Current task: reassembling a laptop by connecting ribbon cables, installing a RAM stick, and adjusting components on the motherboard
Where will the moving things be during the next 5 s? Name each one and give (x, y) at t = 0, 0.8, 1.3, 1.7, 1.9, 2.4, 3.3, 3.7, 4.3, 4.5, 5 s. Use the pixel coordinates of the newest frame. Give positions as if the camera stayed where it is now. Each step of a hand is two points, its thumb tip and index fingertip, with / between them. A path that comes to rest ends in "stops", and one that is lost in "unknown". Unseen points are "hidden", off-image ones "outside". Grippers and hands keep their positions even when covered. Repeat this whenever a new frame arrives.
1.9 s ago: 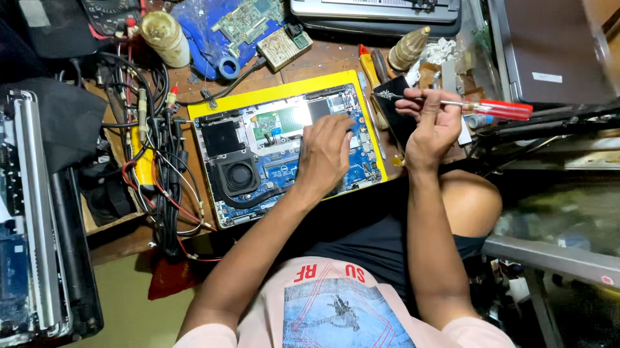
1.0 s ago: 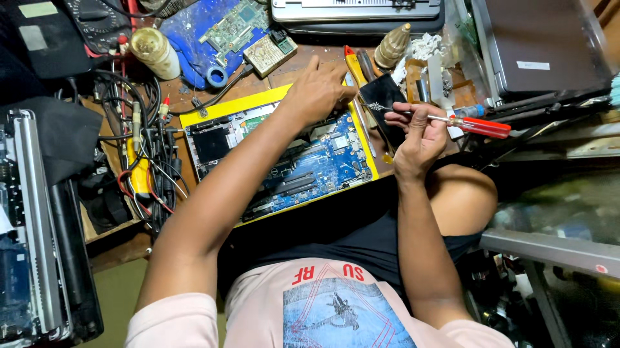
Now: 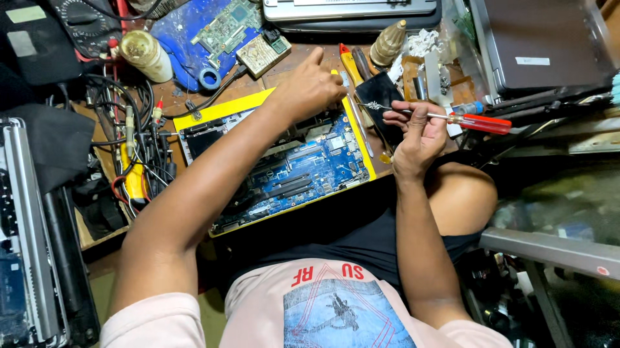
red-handled screwdriver: (459, 119) (454, 120) (457, 120) (456, 119) (456, 118) (430, 101) (370, 53) (380, 58) (392, 63) (414, 59) (350, 107)
left hand: (342, 105)/(334, 99) (315, 105)/(328, 110) (329, 102)/(326, 104) (334, 95)/(329, 100) (329, 97)/(333, 95) (335, 126)/(337, 123) (331, 130)/(334, 121) (328, 128)/(334, 115) (311, 122)/(328, 115) (314, 123)/(330, 114) (308, 125)/(327, 102)
right hand: (423, 106)/(415, 107) (420, 108)/(410, 108) (427, 107)/(414, 106) (425, 107)/(414, 105) (425, 107)/(413, 105) (396, 94)/(389, 100) (343, 73)/(342, 80) (341, 77)/(351, 83) (345, 78)/(358, 89) (374, 75)/(372, 97) (361, 131)/(366, 129)

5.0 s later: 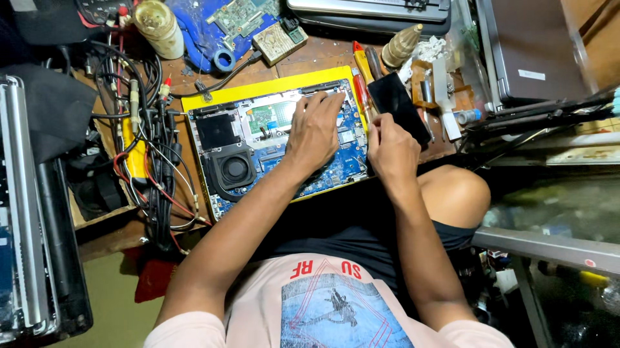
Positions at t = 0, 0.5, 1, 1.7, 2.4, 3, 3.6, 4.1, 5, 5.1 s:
red-handled screwdriver: (364, 102) (357, 82) stops
left hand: (324, 116)/(345, 95) (326, 113)/(341, 109) stops
right hand: (372, 127)/(376, 125) (350, 120)/(349, 113) (358, 120)/(351, 112) (364, 117)/(352, 108) (366, 122)/(351, 110) (356, 107)/(351, 106) (356, 110)/(351, 109) (357, 107)/(356, 102) (361, 109)/(359, 104) (360, 108)/(360, 105)

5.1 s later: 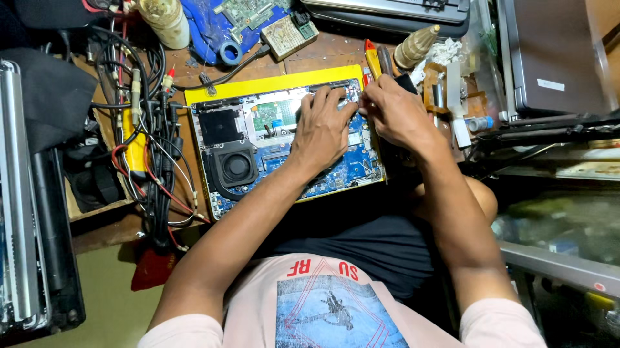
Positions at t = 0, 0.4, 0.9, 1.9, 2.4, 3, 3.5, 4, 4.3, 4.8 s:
left hand: (338, 120)/(354, 113) (338, 120)/(358, 112) (335, 119)/(356, 115) (328, 113)/(347, 108) (329, 112)/(346, 107) (329, 111)/(347, 107) (329, 111)/(346, 107) (328, 111)/(346, 106) (323, 98)/(341, 89) (266, 143)/(272, 122)
right hand: (368, 110)/(368, 108) (370, 107)/(370, 103) (369, 106)/(370, 104) (364, 107)/(367, 103) (364, 108)/(369, 102) (365, 106)/(365, 103) (365, 109)/(365, 105) (362, 106)/(361, 103) (364, 103)/(361, 102) (348, 135)/(343, 127)

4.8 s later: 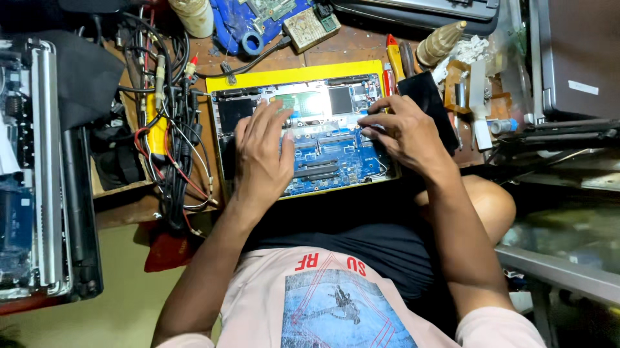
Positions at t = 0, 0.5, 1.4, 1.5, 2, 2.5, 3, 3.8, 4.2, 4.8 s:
left hand: (284, 133)/(291, 113) (273, 157)/(254, 128) (242, 155)/(237, 126) (242, 157)/(239, 130) (268, 150)/(271, 134) (292, 139)/(288, 120) stops
right hand: (366, 130)/(361, 123) (372, 140)/(368, 134) (316, 158)/(318, 144) (314, 158)/(318, 142) (308, 143)/(306, 129) (299, 127)/(298, 118) stops

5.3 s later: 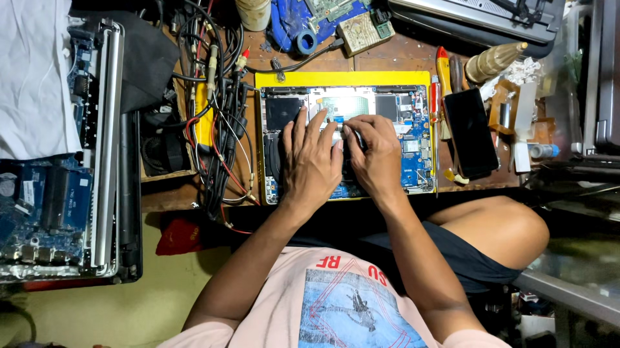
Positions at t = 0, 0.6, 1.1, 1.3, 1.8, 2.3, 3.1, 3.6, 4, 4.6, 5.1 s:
right hand: (348, 126)/(345, 124) (344, 132)/(341, 124) (352, 121)/(347, 115) (351, 118)/(346, 118) (346, 121)/(342, 119) (346, 122)/(341, 118) (351, 140)/(345, 126) (352, 140)/(346, 121) (350, 138)/(347, 119) (348, 121)/(345, 117) (353, 121)/(345, 118)

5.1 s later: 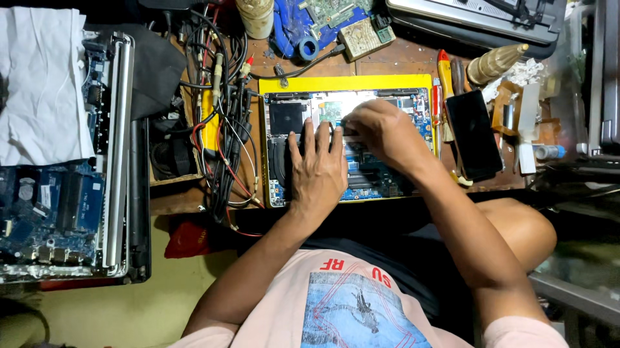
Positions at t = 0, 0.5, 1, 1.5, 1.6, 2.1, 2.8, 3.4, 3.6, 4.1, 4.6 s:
left hand: (340, 153)/(338, 132) (343, 154)/(339, 130) (342, 156)/(339, 131) (335, 150)/(332, 127) (335, 151)/(332, 126) (328, 151)/(331, 128) (323, 146)/(329, 126) (327, 147)/(329, 125) stops
right hand: (354, 124)/(346, 122) (350, 135)/(341, 124) (351, 137)/(342, 124) (346, 142)/(338, 126) (345, 143)/(336, 129) (335, 147)/(334, 132) (335, 145)/(334, 127) (335, 143)/(332, 126) (335, 146)/(335, 126) stops

